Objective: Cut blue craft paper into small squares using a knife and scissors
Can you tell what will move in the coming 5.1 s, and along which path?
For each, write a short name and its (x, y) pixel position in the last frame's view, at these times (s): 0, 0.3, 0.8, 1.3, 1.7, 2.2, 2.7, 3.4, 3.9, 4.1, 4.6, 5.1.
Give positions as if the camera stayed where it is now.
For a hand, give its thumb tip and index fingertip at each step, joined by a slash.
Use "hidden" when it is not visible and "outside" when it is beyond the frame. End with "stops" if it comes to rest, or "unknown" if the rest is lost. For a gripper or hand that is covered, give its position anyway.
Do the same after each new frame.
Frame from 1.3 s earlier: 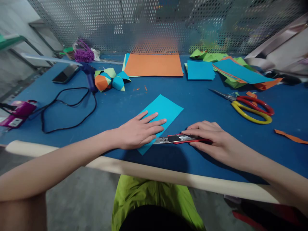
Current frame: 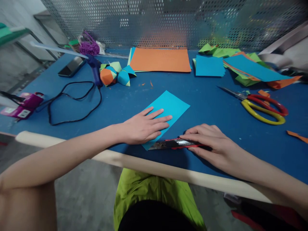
red utility knife: (179, 144) (180, 145) (220, 106) (228, 107) stops
scissors with red and yellow handles: (251, 103) (251, 103) (251, 103) (251, 103) (251, 103) (251, 103) (251, 103) (251, 103) (250, 99) (251, 98) (255, 98) (270, 64)
blue paper rectangle: (165, 117) (165, 117) (165, 117) (165, 117) (157, 120) (161, 102) (154, 90) (145, 92) (130, 93) stops
blue paper rectangle: hidden hidden hidden hidden hidden (163, 116) (163, 116) (163, 116) (163, 116) (163, 116) (160, 117) (183, 89)
left hand: (161, 134)/(168, 129) (161, 134)/(168, 128) (157, 121)/(164, 116) (154, 126)/(157, 108) (153, 126)/(156, 107) (151, 103)/(148, 90) (148, 91)/(144, 85) (147, 99)/(147, 94) (165, 143)/(169, 122) (169, 126)/(170, 111) (170, 109)/(173, 96) (177, 67)/(171, 62)
right hand: (191, 145)/(178, 140) (191, 146)/(178, 142) (228, 113)/(222, 105) (179, 112)/(177, 101) (178, 108)/(177, 101) (179, 81)/(180, 80) (197, 70)/(194, 67) (242, 98)/(237, 96) (248, 101)/(245, 98) (247, 102)/(243, 100) (253, 107)/(252, 98) (236, 82)/(233, 76)

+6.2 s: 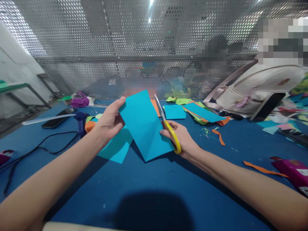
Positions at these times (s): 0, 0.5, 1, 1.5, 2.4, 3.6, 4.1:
scissors with red and yellow handles: (167, 126) (176, 130) (181, 138) (184, 138) (185, 140) (183, 141) (182, 141)
left hand: (132, 101)/(131, 104) (146, 124)/(144, 121) (146, 126)/(143, 121) (144, 129)/(143, 126) (139, 130)/(139, 123) (138, 129)/(137, 120) (139, 130)/(139, 122)
right hand: (158, 132)/(162, 124) (167, 135)/(169, 123) (179, 144)/(176, 131) (181, 142)/(177, 131) (180, 144)/(175, 133) stops

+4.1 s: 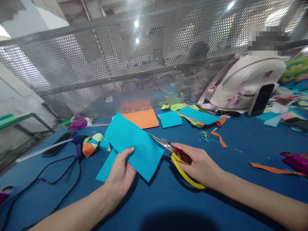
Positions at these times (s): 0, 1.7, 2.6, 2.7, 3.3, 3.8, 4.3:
scissors with red and yellow handles: (176, 154) (192, 143) stops
blue paper rectangle: (106, 167) (106, 167) (106, 167) (106, 167) (122, 179) (120, 194) (125, 157)
blue paper rectangle: (133, 146) (114, 155) (124, 156) (124, 156) (121, 158) (122, 173) (128, 147)
left hand: (134, 147)/(134, 138) (112, 157)/(111, 144) (120, 164)/(116, 145) (120, 163)/(116, 146) (116, 159)/(116, 146) (113, 175)/(117, 168) (99, 142)/(112, 147)
right hand: (176, 157)/(169, 146) (172, 154)/(170, 150) (130, 142)/(131, 138) (130, 142)/(131, 139) (128, 143)/(133, 141) (139, 160)/(147, 160) (145, 142)/(147, 141)

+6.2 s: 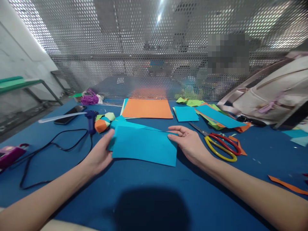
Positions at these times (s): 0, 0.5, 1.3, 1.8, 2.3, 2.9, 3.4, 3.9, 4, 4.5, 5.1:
blue paper rectangle: (143, 140) (142, 144) (133, 151) (130, 146) (145, 150) (150, 143) (148, 142) (145, 148) (143, 145) (132, 142) (130, 138)
blue paper rectangle: (145, 145) (142, 145) (133, 149) (129, 145) (146, 145) (148, 142) (148, 144) (145, 150) (143, 146) (132, 142) (130, 139)
left hand: (120, 129)/(125, 131) (121, 131)/(121, 132) (127, 135)/(132, 133) (122, 131)/(126, 126) (118, 130)/(117, 127) (130, 141)/(128, 138) (132, 145)/(133, 142) (130, 140)/(128, 135) (121, 129)/(123, 127) (135, 144)/(138, 141) (133, 142)/(134, 140)
right hand: (167, 137)/(168, 129) (162, 141)/(165, 142) (146, 150)/(146, 161) (148, 150)/(154, 155) (164, 141)/(168, 145) (168, 138)/(168, 134) (165, 141)/(165, 133) (165, 152)/(165, 144) (163, 150)/(164, 143) (154, 148)/(156, 146) (217, 146)/(213, 141)

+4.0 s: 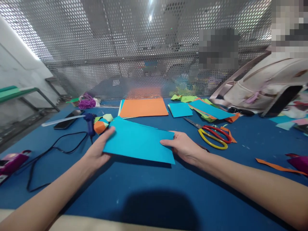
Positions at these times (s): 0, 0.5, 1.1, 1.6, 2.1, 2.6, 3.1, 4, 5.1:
scissors with red and yellow handles: (207, 132) (207, 132) (205, 131) (192, 145) (193, 147) (193, 148) (193, 149) (189, 149) (190, 152)
blue paper rectangle: (140, 141) (130, 139) (128, 136) (126, 139) (124, 138) (124, 139) (125, 140) (126, 141) (130, 142)
blue paper rectangle: (140, 142) (130, 140) (128, 137) (126, 139) (124, 139) (124, 140) (125, 141) (126, 141) (130, 142)
left hand: (118, 127)/(121, 127) (133, 141)/(136, 138) (131, 140)/(132, 138) (132, 142)/(135, 142) (132, 144)/(135, 145) (131, 144)/(137, 144) (130, 144)/(139, 143) (130, 144)/(138, 143) (133, 143)/(136, 141)
right hand: (159, 143)/(160, 137) (150, 142)/(153, 140) (210, 137)/(206, 133) (191, 155)/(186, 136) (191, 155)/(186, 138) (191, 156)/(185, 138) (193, 155)/(187, 141) (188, 154)/(183, 139) (189, 159)/(181, 143)

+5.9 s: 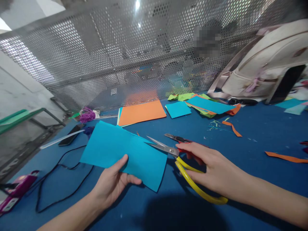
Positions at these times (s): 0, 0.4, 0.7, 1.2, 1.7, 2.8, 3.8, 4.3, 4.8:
left hand: (131, 155)/(136, 154) (129, 156)/(136, 154) (129, 156)/(137, 153) (129, 156)/(138, 154) (131, 157)/(138, 156) (131, 156)/(139, 157) (134, 158)/(138, 159) stops

